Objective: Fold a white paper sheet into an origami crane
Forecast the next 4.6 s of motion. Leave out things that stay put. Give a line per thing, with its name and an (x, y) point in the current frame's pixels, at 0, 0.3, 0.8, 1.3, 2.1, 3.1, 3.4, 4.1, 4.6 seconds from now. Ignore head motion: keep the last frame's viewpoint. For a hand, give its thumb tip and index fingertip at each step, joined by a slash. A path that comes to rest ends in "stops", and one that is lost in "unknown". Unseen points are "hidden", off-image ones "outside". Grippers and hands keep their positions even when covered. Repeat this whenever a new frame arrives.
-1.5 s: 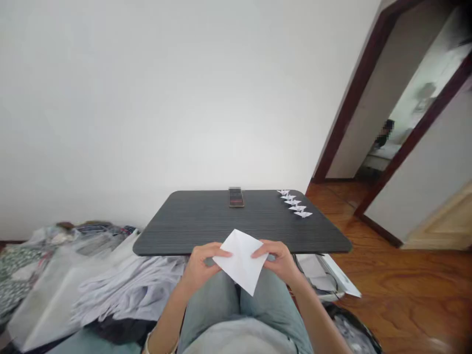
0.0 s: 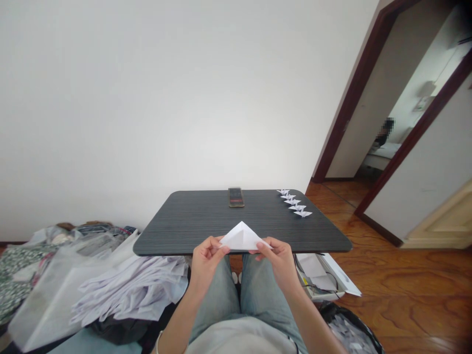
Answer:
white paper sheet: (242, 239) (243, 240) (239, 249) (236, 249) (237, 249) (238, 255) stops
left hand: (229, 246)/(220, 253) (230, 244)/(223, 254) (236, 249)/(233, 251) (235, 241)/(225, 251) (233, 241)/(224, 243) (237, 247)/(235, 242) stops
right hand: (256, 243)/(255, 251) (257, 242)/(262, 253) (250, 252)/(259, 262) (255, 244)/(259, 251) (257, 241)/(257, 241) (259, 239)/(260, 244) stops

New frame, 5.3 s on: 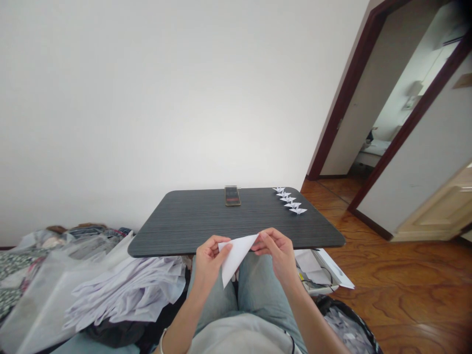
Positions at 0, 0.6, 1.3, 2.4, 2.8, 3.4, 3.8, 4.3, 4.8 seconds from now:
left hand: (232, 244)/(229, 244) (233, 245)/(231, 245) (234, 246)/(233, 245) (234, 248)/(235, 245) (234, 248)/(235, 246) (234, 249)/(235, 247) (234, 249)/(234, 246) (239, 249)/(238, 245) (242, 251)/(239, 245)
right hand: (261, 232)/(258, 239) (258, 233)/(258, 241) (258, 234)/(256, 239) (255, 235)/(255, 241) (256, 235)/(257, 245) (258, 234)/(257, 241) (263, 230)/(261, 237) (251, 237)/(254, 248) (252, 235)/(255, 246)

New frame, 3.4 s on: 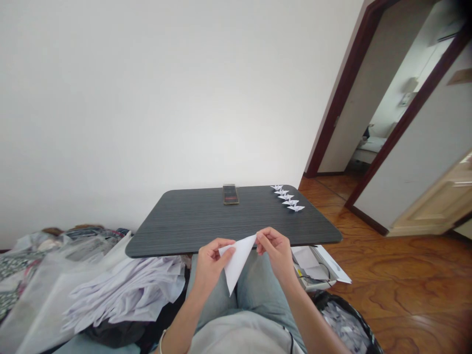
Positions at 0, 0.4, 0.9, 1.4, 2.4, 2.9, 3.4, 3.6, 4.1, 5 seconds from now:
right hand: (258, 233)/(257, 240) (263, 228)/(261, 236) (251, 236)/(254, 247) (252, 234)/(255, 244) (257, 235)/(258, 238) (260, 234)/(262, 240) (262, 230)/(264, 238) (262, 230)/(261, 238) (250, 237)/(253, 245) (244, 244)/(246, 251)

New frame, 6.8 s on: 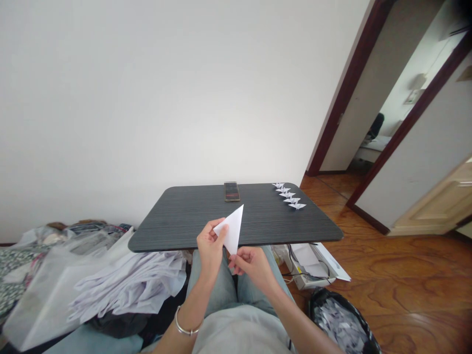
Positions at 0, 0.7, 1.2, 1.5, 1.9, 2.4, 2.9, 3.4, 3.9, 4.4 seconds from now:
left hand: (228, 226)/(224, 222) (225, 223)/(221, 219) (225, 224)/(221, 219) (224, 223)/(219, 219) (224, 224)/(219, 219) (233, 232)/(232, 231) stops
right hand: (229, 256)/(232, 265) (228, 265)/(230, 270) (228, 261)/(231, 267) (233, 253)/(233, 263) (236, 241)/(237, 251) (245, 235)/(247, 242) (253, 230)/(248, 242) (253, 234)/(252, 234) (252, 236)/(253, 236) (256, 232)/(252, 233)

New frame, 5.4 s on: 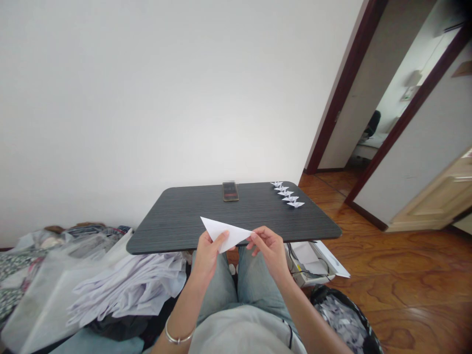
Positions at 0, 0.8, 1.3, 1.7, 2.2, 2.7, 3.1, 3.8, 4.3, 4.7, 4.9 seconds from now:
white paper sheet: (225, 234) (225, 233) (226, 234) (226, 236) (227, 239) (232, 248) (232, 254) (228, 250) (222, 242) stops
left hand: (231, 231)/(231, 229) (231, 231)/(231, 229) (233, 232)/(233, 231) (231, 230)/(233, 233) (219, 225)/(220, 225) (230, 228)/(230, 230) (230, 228)/(230, 230) (221, 223)/(218, 228) (209, 219)/(208, 223) stops
right hand: (252, 233)/(251, 237) (253, 232)/(251, 238) (248, 232)/(248, 238) (246, 234)/(248, 242) (244, 238)/(246, 244) (238, 240)/(238, 245) (233, 239)/(235, 244) (237, 242)/(239, 248) (246, 248)/(248, 255) (252, 239)/(248, 249) (244, 242)/(245, 250)

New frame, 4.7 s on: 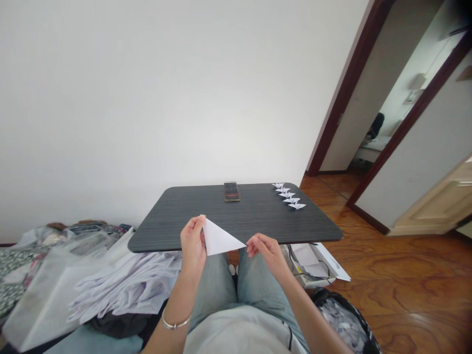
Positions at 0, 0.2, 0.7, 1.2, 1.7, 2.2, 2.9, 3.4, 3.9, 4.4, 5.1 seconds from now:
white paper sheet: (219, 240) (219, 241) (226, 242) (229, 242) (236, 239) (235, 238) (235, 247) (235, 252) (238, 250) (242, 246) (244, 240)
left hand: (206, 217)/(204, 222) (207, 218)/(206, 223) (227, 228)/(222, 227) (222, 225)/(221, 221) (220, 225)/(218, 234) (213, 224)/(217, 234) (238, 235)/(240, 238) (237, 237)/(239, 243) (228, 241)/(229, 248) (220, 243)/(222, 249) (213, 240)/(215, 246)
right hand: (251, 238)/(248, 248) (244, 241)/(245, 249) (240, 241)/(241, 246) (244, 238)/(246, 244) (251, 232)/(251, 238) (256, 227)/(251, 235) (242, 233)/(243, 240) (245, 231)/(248, 239) (252, 228)/(255, 235) (258, 226)/(261, 232) (262, 225)/(263, 231)

